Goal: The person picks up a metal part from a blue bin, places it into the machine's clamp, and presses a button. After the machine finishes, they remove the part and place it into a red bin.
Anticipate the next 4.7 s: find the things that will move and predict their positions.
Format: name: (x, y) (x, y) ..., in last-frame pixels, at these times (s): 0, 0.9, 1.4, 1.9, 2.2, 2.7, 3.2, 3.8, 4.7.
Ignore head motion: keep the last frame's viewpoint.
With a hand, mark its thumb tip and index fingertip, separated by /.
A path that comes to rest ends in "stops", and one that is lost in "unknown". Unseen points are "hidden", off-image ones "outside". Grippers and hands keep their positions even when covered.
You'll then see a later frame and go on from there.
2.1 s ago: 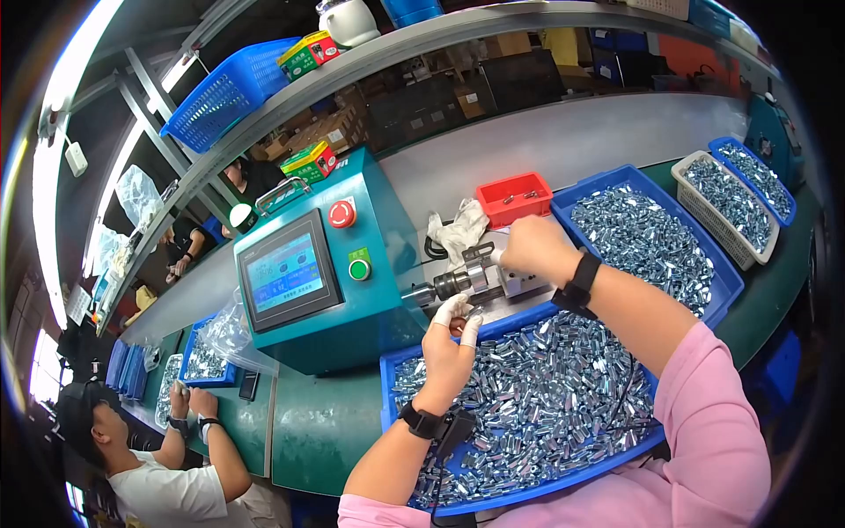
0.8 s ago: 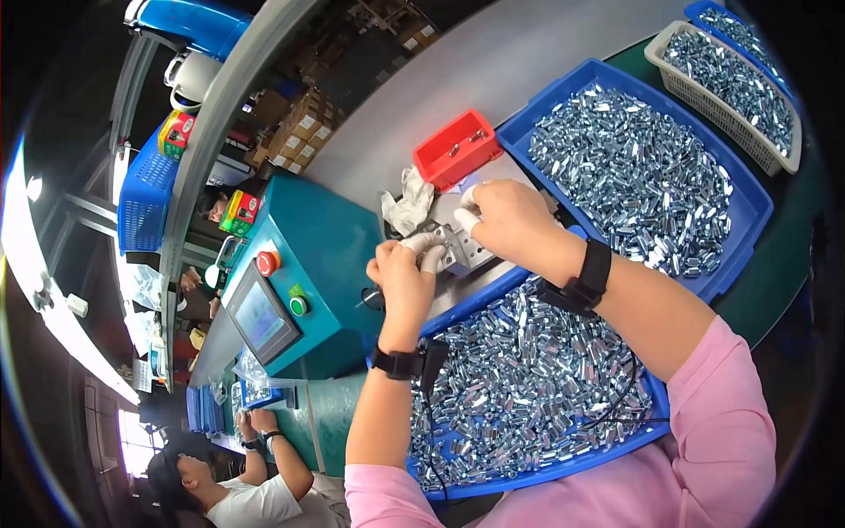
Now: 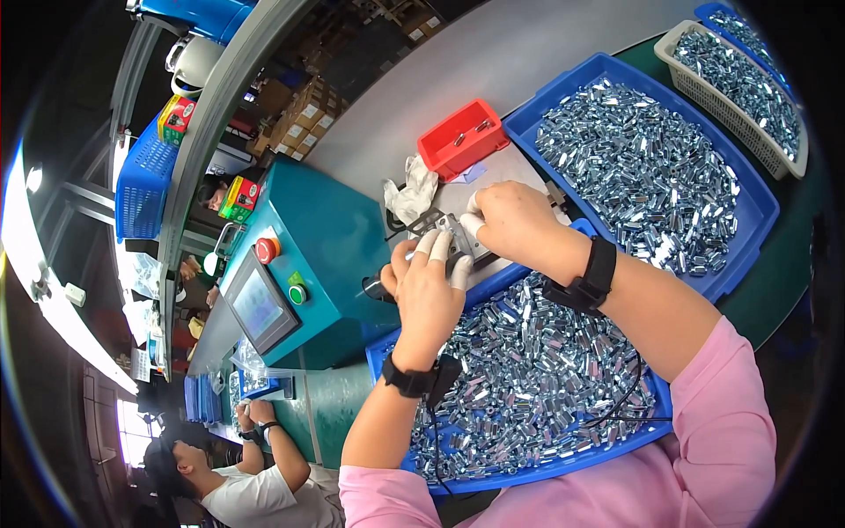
small silver metal part: hidden (468, 327) (446, 313) (427, 309) (421, 306) (418, 304) (430, 303) (446, 226) (445, 231)
left hand: (457, 262)/(443, 242) (480, 336)/(477, 325) (455, 323)/(427, 302) (437, 318)/(419, 298) (417, 312)/(426, 292) (409, 307)/(426, 287) (428, 309)/(427, 291) (447, 241)/(441, 232) (454, 265)/(447, 252)
right hand: (473, 219)/(482, 218) (461, 270)/(461, 270) (466, 271)/(459, 269) (463, 252)/(468, 256) (468, 233)/(487, 239) (465, 199)/(494, 188) (472, 193)/(485, 177) (470, 196)/(475, 180) (466, 218)/(472, 209)

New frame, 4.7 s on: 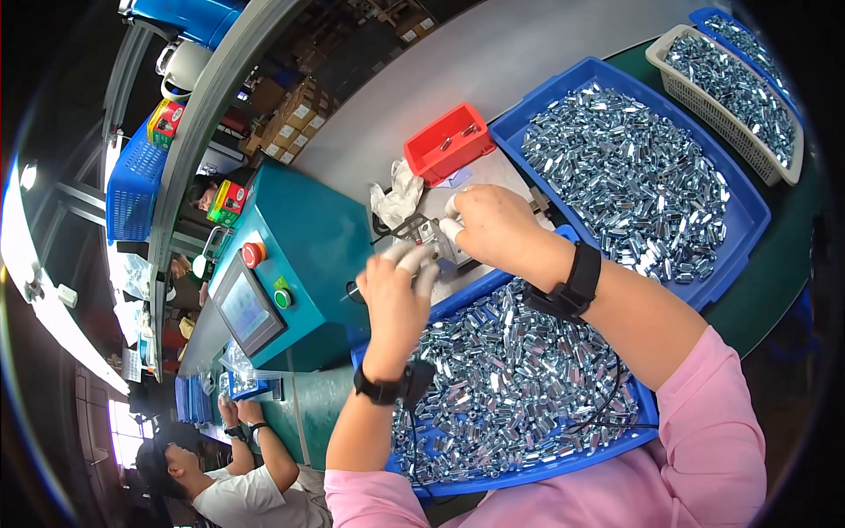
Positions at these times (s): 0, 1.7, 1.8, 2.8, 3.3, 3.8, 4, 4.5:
sliding metal clamp block: (457, 243) (471, 241) (473, 238) (457, 229) (460, 237) stops
small silver metal part: hidden (300, 323) (300, 322) (306, 319) (298, 311) (375, 315) (384, 309) (398, 301)
left hand: (437, 270)/(430, 258) (302, 309)/(292, 302) (303, 309)/(293, 301) (309, 307)/(299, 300) (303, 305)/(292, 296) (366, 320)/(362, 306) (377, 315)/(375, 303) (397, 311)/(392, 291)
right hand: (449, 224)/(456, 214) (445, 232)/(457, 228) (443, 231)/(456, 221) (432, 241)/(455, 230) (440, 229)/(471, 229) (444, 278)/(446, 271) (452, 289)/(439, 262) (455, 296)/(432, 260)

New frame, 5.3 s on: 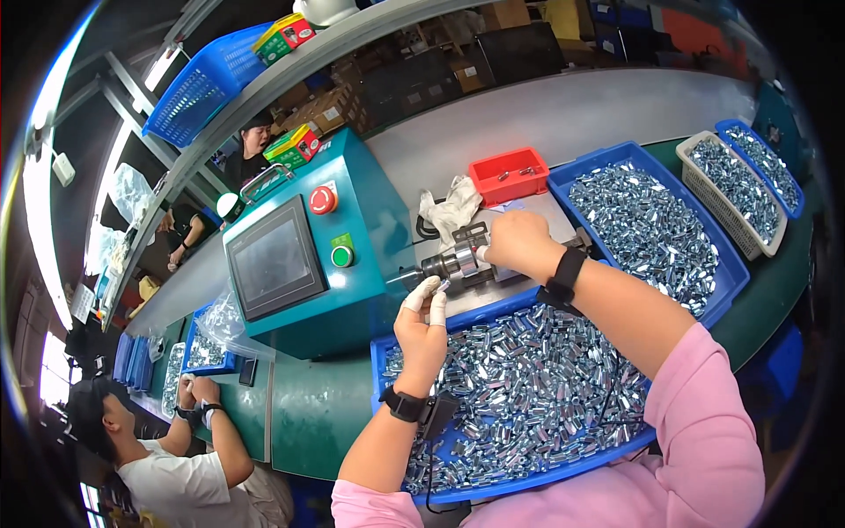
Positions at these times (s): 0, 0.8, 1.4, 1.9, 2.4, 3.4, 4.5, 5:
sliding metal clamp block: (503, 264) (516, 257) (517, 251) (517, 252) (508, 254) (507, 259) (527, 252) (520, 250)
small silver metal part: (442, 285) (473, 280) (485, 243) hidden hidden hidden hidden hidden
small silver metal part: hidden hidden hidden hidden (507, 342) (475, 313) (489, 244) (485, 242)
left hand: (440, 296)/(434, 279) (473, 288)/(471, 272) (481, 257)/(480, 247) (491, 352)/(484, 342) (510, 351)/(506, 340) (481, 321)/(476, 309) (486, 261)/(486, 247) (482, 249)/(478, 238)
right hand: (481, 251)/(507, 242) (526, 231)/(533, 222) (524, 239)/(527, 228) (506, 281)/(499, 271) (502, 295)/(486, 272) (498, 255)/(513, 252) (533, 226)/(539, 207) (520, 243)/(523, 229)

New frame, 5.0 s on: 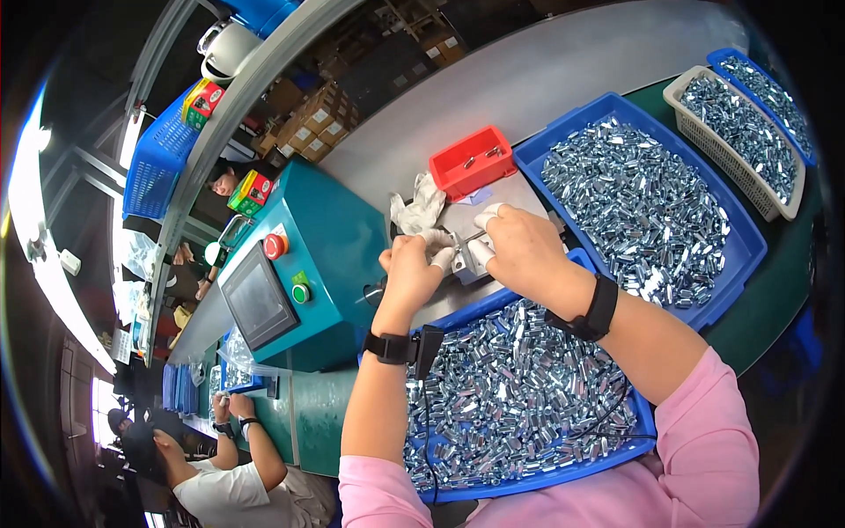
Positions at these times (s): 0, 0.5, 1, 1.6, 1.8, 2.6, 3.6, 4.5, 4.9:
sliding metal clamp block: (477, 256) (479, 255) (469, 260) (469, 260) (467, 264) (482, 258) (480, 258) (463, 268) (452, 264)
small silver metal part: hidden hidden hidden (493, 340) (487, 330) (490, 306) (454, 252) hidden hidden
left hand: (449, 253)/(444, 241) (487, 350)/(483, 338) (494, 360)/(492, 348) (493, 350)/(489, 339) (492, 340)/(488, 330) (494, 319)/(487, 309) (451, 260)/(448, 250) (484, 335)/(477, 327) (486, 353)/(478, 336)
right hand: (479, 245)/(484, 228) (467, 297)/(468, 278) (472, 305)/(459, 279) (476, 281)/(472, 267) (475, 259)/(485, 254) (567, 157)/(589, 151) (489, 234)/(500, 230) (485, 276)/(478, 265) (473, 289)/(460, 271)

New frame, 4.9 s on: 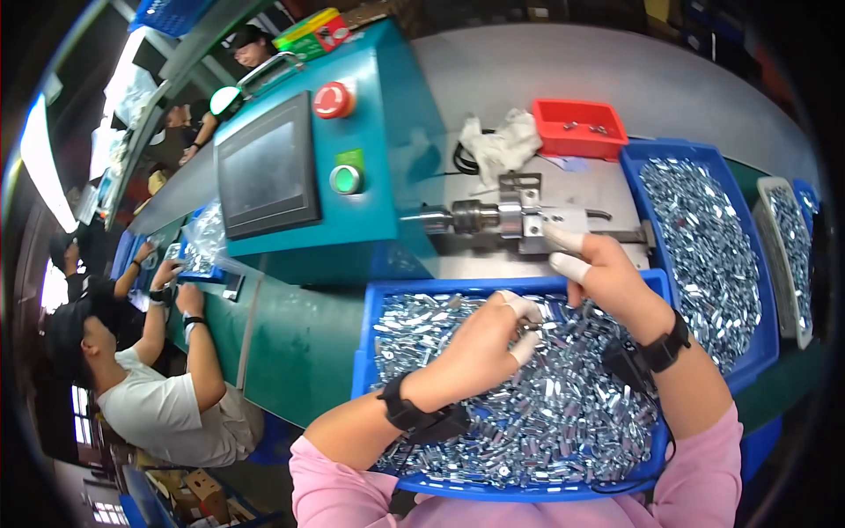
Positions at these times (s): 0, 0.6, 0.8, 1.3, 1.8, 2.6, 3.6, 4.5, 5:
sliding metal clamp block: (564, 226) (560, 246) (562, 240) (559, 235) (559, 235) (588, 225) (558, 227) (555, 242) (541, 242)
small silver metal part: (533, 326) (524, 287) (524, 280) (528, 268) (529, 269) (537, 202) hidden hidden hidden
left hand: (536, 338)/(536, 315) (530, 299)/(522, 284) (536, 292)/(525, 277) (540, 287)/(527, 269) (531, 286)/(528, 262) (534, 212)/(538, 200) (522, 325)/(516, 317) (523, 314)/(524, 307) (519, 325)/(525, 306)
right hand: (551, 261)/(536, 232) (575, 232)/(565, 222) (583, 214)/(584, 216) (615, 158)/(637, 160) (632, 178)/(643, 181) (588, 205)/(589, 193) (588, 224)/(583, 213) (583, 227)/(574, 216) (563, 259)/(545, 238)

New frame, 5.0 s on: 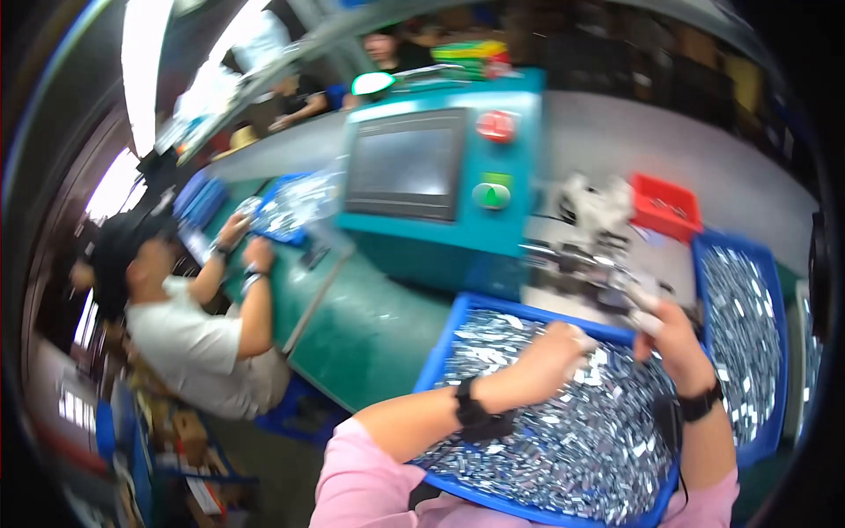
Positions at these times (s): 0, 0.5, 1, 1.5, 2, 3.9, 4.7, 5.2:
sliding metal clamp block: (636, 293) (663, 287) (652, 301) (649, 284) (649, 290) hidden (643, 301) (674, 299)
small silver metal part: hidden (592, 338) (603, 318) (611, 308) hidden (593, 294) (619, 281) (635, 273)
left hand: (588, 364)/(597, 349) (584, 340)/(592, 324) (600, 329)/(601, 312) (606, 320)/(612, 310) (605, 318)/(609, 309) (599, 305)/(603, 298) (602, 286)/(606, 277) (629, 274)/(631, 263)
right hand: (640, 315)/(629, 295) (631, 322)/(622, 290) (682, 287)/(676, 284) (661, 244)/(674, 251) (744, 243)/(756, 250) unknown

